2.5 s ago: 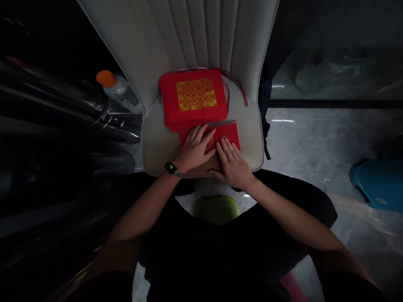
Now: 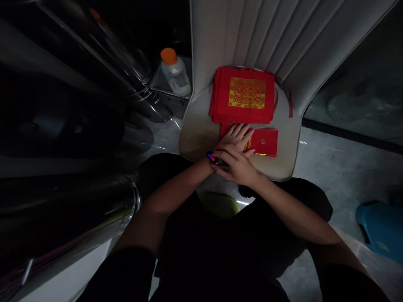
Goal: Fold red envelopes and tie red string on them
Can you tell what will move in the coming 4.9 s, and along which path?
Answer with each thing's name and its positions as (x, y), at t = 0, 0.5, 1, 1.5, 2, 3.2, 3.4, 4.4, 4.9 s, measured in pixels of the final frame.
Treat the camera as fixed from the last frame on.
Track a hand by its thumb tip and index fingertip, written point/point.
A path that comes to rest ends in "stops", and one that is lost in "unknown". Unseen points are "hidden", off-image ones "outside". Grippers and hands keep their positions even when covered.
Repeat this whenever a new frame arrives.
right hand: (212, 166)/(209, 158) (213, 166)/(208, 159) (213, 166)/(211, 155) (213, 166)/(212, 156) (214, 167)/(213, 158) (217, 171)/(220, 168) (218, 175)/(221, 173) (220, 175)/(216, 171) (221, 172)/(214, 157)

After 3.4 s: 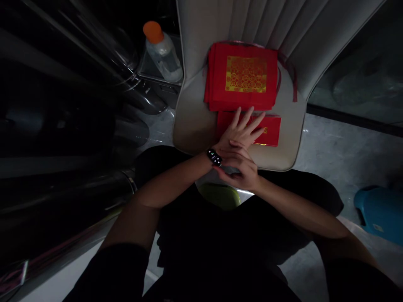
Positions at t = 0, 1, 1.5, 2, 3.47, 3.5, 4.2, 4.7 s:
right hand: (216, 168)/(218, 166) (218, 168)/(212, 164) (218, 165)/(210, 149) (227, 157)/(226, 136) (266, 145)/(277, 149) (266, 145)/(277, 149) (259, 132)/(274, 122) (268, 146)/(281, 139)

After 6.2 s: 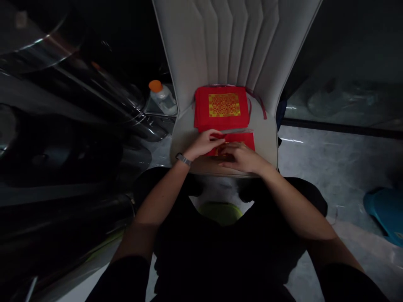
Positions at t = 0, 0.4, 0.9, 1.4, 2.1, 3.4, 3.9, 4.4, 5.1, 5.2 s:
folded red envelope with gold print and string: (227, 144) (225, 146) (225, 145) (226, 145) (228, 145) (227, 151) (231, 150) (229, 153) stops
left hand: (222, 138)/(222, 136) (216, 144)/(221, 142) (219, 151)/(223, 143) (221, 157)/(225, 148) (224, 146)/(227, 139) (221, 146)/(224, 137) (220, 144)/(225, 139) (220, 148)/(225, 143) (213, 149)/(218, 145) (214, 155)/(218, 150)
right hand: (218, 163)/(218, 156) (226, 150)/(223, 142) (228, 151)/(224, 138) (235, 132)/(234, 131) (237, 147)/(241, 146) (243, 154)/(243, 150) (221, 163)/(216, 159) (216, 171)/(212, 168) (235, 159)/(239, 137) (236, 164)/(238, 142)

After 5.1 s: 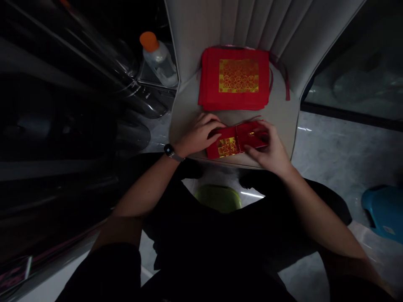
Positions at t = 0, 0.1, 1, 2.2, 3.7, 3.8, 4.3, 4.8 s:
left hand: (219, 134)/(225, 129) (220, 141)/(225, 135) (206, 152)/(214, 136) (204, 155)/(213, 138) (220, 159)/(224, 139) (220, 159)/(223, 139) (213, 142)/(218, 136) (210, 140)/(214, 132)
right hand: (245, 148)/(254, 122) (246, 153)/(252, 127) (239, 146)/(238, 140) (252, 139)/(265, 125) (254, 137)/(261, 135) (254, 137)/(259, 137) (222, 166)/(222, 139) (226, 155)/(221, 139)

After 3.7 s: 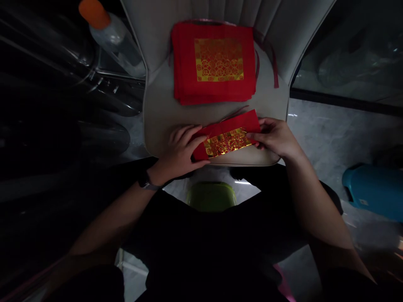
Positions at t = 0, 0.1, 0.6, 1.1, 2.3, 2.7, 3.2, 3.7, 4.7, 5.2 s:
left hand: (208, 161)/(210, 138) (207, 161)/(209, 139) (198, 143)/(203, 135) (195, 140)/(198, 130) (199, 151)/(199, 128) (199, 154)/(199, 128) (193, 139)/(199, 131) (179, 129)/(184, 126) (204, 143)/(206, 127) (200, 119)/(202, 122)
right hand: (243, 134)/(250, 131) (243, 135)/(248, 133) (210, 170)/(206, 140) (213, 157)/(205, 140) (245, 125)/(254, 116) (240, 136)/(247, 118) (218, 158)/(207, 142) (210, 163)/(201, 153) (208, 161)/(206, 149) (210, 154)/(205, 149)

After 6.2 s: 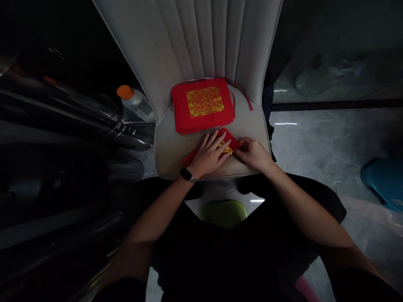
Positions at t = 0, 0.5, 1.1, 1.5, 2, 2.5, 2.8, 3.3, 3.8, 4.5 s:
left hand: (228, 154)/(232, 142) (228, 156)/(235, 142) (221, 157)/(227, 142) (213, 164)/(217, 150) (212, 165)/(216, 151) (213, 165)/(214, 150) (214, 166)/(216, 153) (210, 166)/(213, 154) (188, 159)/(195, 150) (210, 161)/(217, 155)
right hand: (235, 151)/(238, 148) (237, 154)/(234, 141) (233, 162)/(232, 145) (232, 165)/(232, 146) (217, 182)/(214, 158) (219, 186)/(218, 162) (230, 155)/(237, 138) (227, 161)/(231, 140) (215, 187)/(208, 179) (223, 168)/(219, 166)

